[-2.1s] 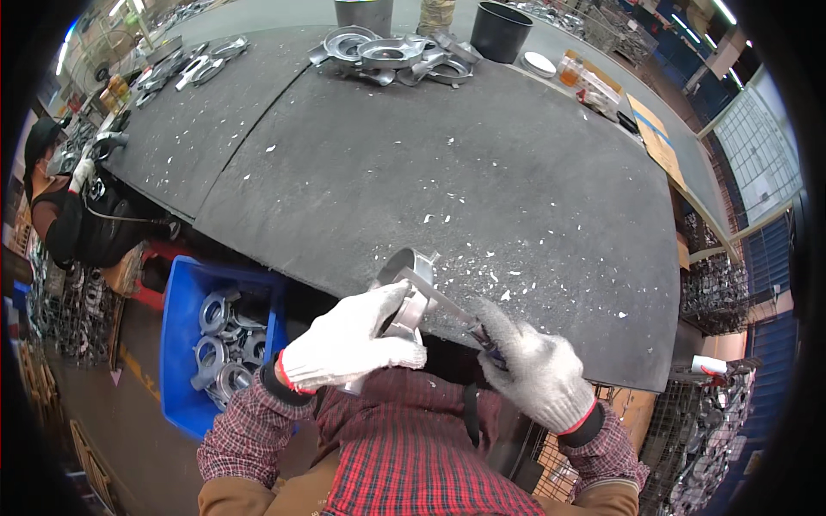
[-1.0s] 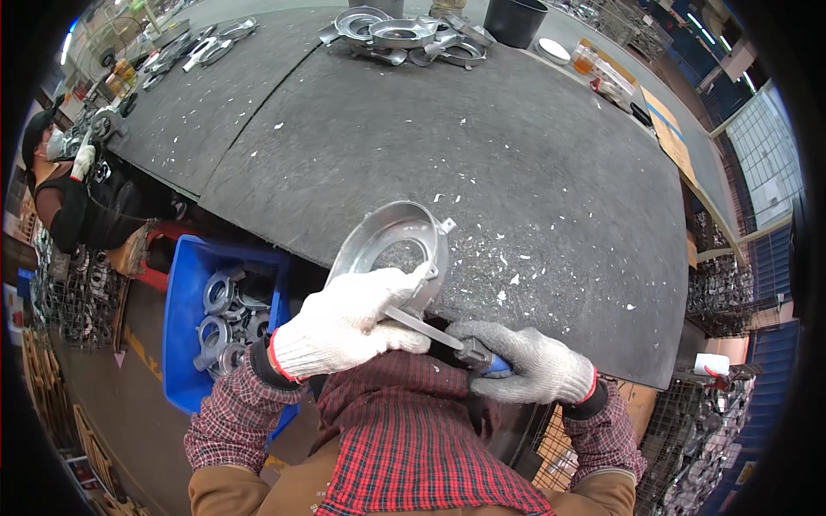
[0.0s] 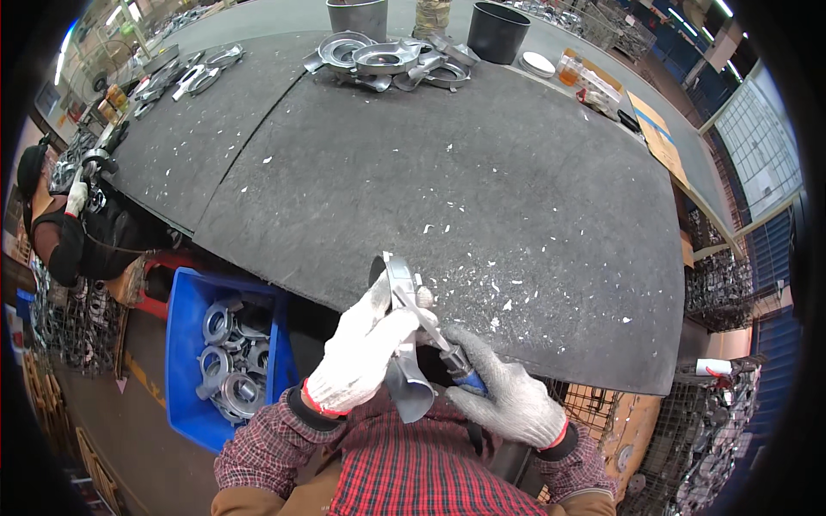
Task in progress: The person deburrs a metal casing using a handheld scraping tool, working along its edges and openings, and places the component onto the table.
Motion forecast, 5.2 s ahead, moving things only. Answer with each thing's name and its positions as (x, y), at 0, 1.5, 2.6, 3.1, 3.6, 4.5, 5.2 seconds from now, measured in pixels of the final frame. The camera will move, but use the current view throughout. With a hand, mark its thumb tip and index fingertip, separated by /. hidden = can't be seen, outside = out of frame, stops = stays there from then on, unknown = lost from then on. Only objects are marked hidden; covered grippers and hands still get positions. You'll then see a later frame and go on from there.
silver metal casing: (401, 322) (407, 324) (402, 318) (225, 347) (226, 353) (228, 364) (228, 364)
silver metal casing: (385, 57) (385, 57) (385, 57) (385, 57) (405, 54) (390, 289) (392, 283)
blue-handled filing tool: (456, 361) (477, 344) (460, 434) (432, 364) (507, 324) (459, 372) (462, 376)
left hand: (412, 314)/(413, 280) (399, 377)/(425, 300) (384, 428)/(412, 334) (258, 388)/(246, 343) (395, 85)/(388, 57) (349, 263)/(358, 233) (351, 270)/(364, 242)
right hand: (453, 393)/(460, 325) (489, 373)/(472, 320) (482, 462)/(434, 411) (444, 400)/(432, 345) (497, 347)/(525, 304) (475, 404)/(462, 351) (464, 404)/(465, 349)

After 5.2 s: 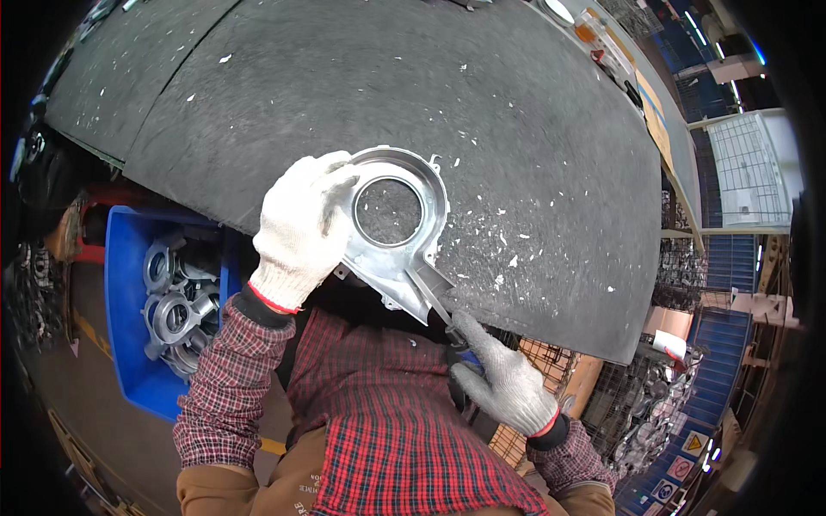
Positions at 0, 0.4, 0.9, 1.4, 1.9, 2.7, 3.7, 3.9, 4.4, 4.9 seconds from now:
silver metal casing: (390, 227) (391, 226) (387, 224) (412, 224) (418, 221) (430, 221) (439, 224) (437, 221) (459, 185) (441, 164)
blue-handled filing tool: (458, 338) (446, 314) (414, 275) (437, 256) (458, 236) (494, 237) (495, 238) (490, 230) (460, 263) (486, 299)
left hand: (331, 205)/(353, 170) (328, 202)/(348, 173) (318, 200)/(328, 183) (330, 250)/(346, 227) (365, 264)/(378, 237) (413, 293)/(419, 276) (416, 290)/(429, 277) (416, 291)/(429, 277) (394, 172)/(393, 181) (375, 153)/(373, 162)
right hand: (459, 368)/(463, 308) (458, 353)/(438, 299) (436, 312)/(411, 253) (451, 295)/(428, 231) (468, 278)/(454, 210) (507, 278)/(493, 221) (510, 270)/(498, 219) (508, 263)/(492, 208) (466, 310)/(468, 243) (518, 307)/(463, 281)

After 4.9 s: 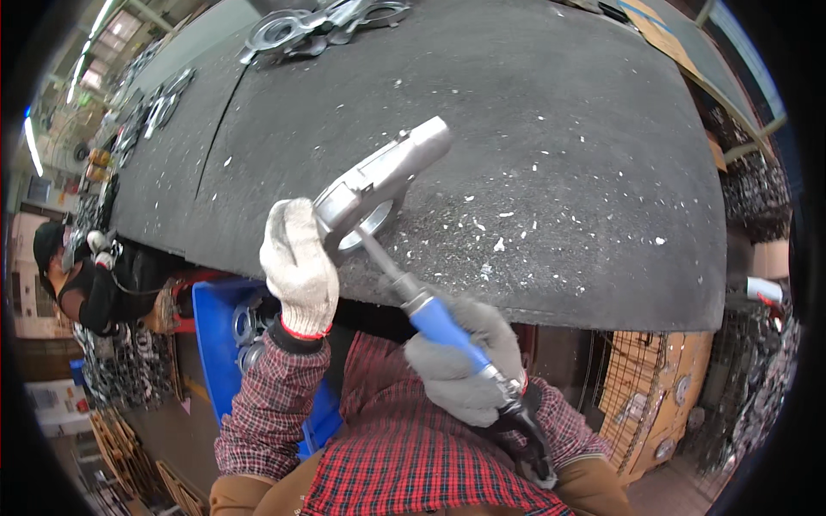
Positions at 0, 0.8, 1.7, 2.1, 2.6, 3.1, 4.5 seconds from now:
silver metal casing: (374, 184) (433, 132) (354, 293) (384, 343) (388, 335) (386, 331) (377, 329)
blue-handled filing tool: (416, 297) (462, 233) (523, 302) (465, 338) (481, 322) (460, 355) (438, 364)
left hand: (294, 204)/(309, 208) (406, 172)/(396, 134) (341, 310)/(379, 260) (370, 361)/(393, 308) (370, 358)/(390, 311) (372, 359)/(390, 307) (374, 357)/(389, 316)
right hand: (463, 299)/(386, 284) (481, 262)/(456, 196) (507, 339)/(514, 261) (472, 369)/(449, 317) (489, 351)/(480, 294) (467, 381)/(449, 328) (444, 391)/(433, 333)

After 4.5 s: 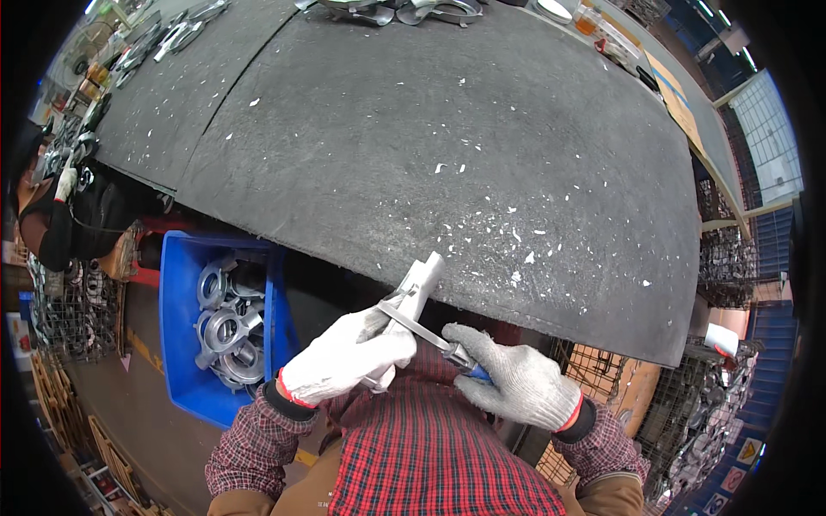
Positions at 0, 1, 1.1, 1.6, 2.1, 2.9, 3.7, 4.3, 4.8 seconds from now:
silver metal casing: (405, 313) (414, 322) (416, 307) (386, 267) (384, 260) (394, 278) (398, 270) (405, 276) (344, 243)
blue-handled filing tool: (460, 356) (462, 367) (469, 384) (471, 355) (483, 342) (470, 357) (472, 333) (468, 335) (471, 349)
left hand: (408, 342)/(411, 303) (400, 412)/(411, 332) (406, 414)/(415, 329) (439, 364)/(398, 256) (432, 326)/(401, 253) (409, 346)/(409, 299) (395, 351)/(402, 301) (394, 341)/(409, 316) (398, 342)/(393, 269)
right hand: (464, 383)/(458, 325) (482, 392)/(454, 347) (480, 408)/(453, 352) (477, 384)/(461, 324) (474, 375)/(479, 303) (474, 383)/(461, 325) (481, 361)/(474, 295) (486, 358)/(470, 300) (474, 384)/(457, 317)

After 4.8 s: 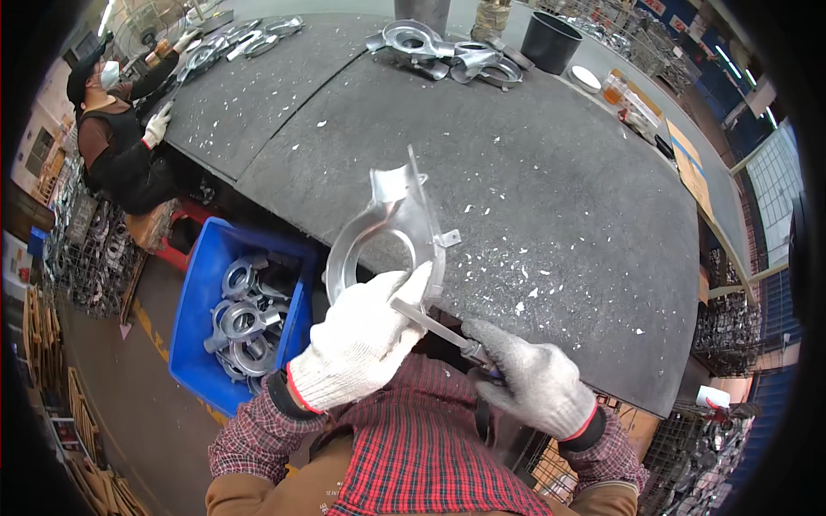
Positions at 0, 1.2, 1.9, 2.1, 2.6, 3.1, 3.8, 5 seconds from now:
silver metal casing: (391, 245) (443, 262) (478, 265) (476, 276) (456, 245) (401, 281) (415, 293) (397, 277)
blue-handled filing tool: (475, 353) (492, 324) (524, 317) (524, 315) (513, 347) (481, 348) (488, 342) (479, 375)
left hand: (417, 334)/(425, 270) (441, 304)/(449, 282) (457, 313)/(469, 297) (451, 312)/(476, 281) (446, 336)/(465, 270) (439, 335)/(417, 266) (444, 346)/(444, 297) (418, 347)/(429, 320)
right hand: (473, 387)/(468, 323) (505, 338)/(508, 294) (522, 351)/(526, 293) (527, 342)/(531, 285) (506, 386)/(490, 323) (474, 379)/(472, 319) (480, 371)/(487, 315) (475, 411)/(457, 351)

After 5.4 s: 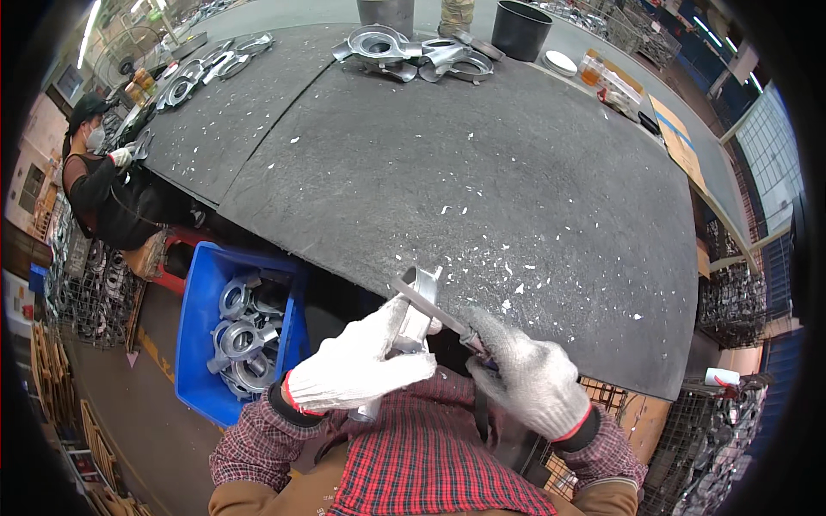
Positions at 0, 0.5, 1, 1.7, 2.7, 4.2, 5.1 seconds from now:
silver metal casing: (413, 316) (400, 297) (394, 316) (371, 281) (407, 310) (403, 305) (400, 305)
blue-handled filing tool: (475, 342) (466, 354) (460, 359) (462, 365) (466, 344) (469, 346) (464, 352)
left hand: (425, 365)/(422, 293) (411, 358)/(409, 318) (387, 360)/(409, 327) (403, 361)/(405, 306) (417, 307)/(427, 277) (411, 357)/(429, 288) (404, 374)/(430, 303)
right hand: (471, 372)/(471, 314) (462, 391)/(455, 331) (475, 378)/(457, 326) (466, 395)/(452, 339) (459, 369)/(469, 308) (467, 374)/(462, 321) (469, 373)/(465, 320)

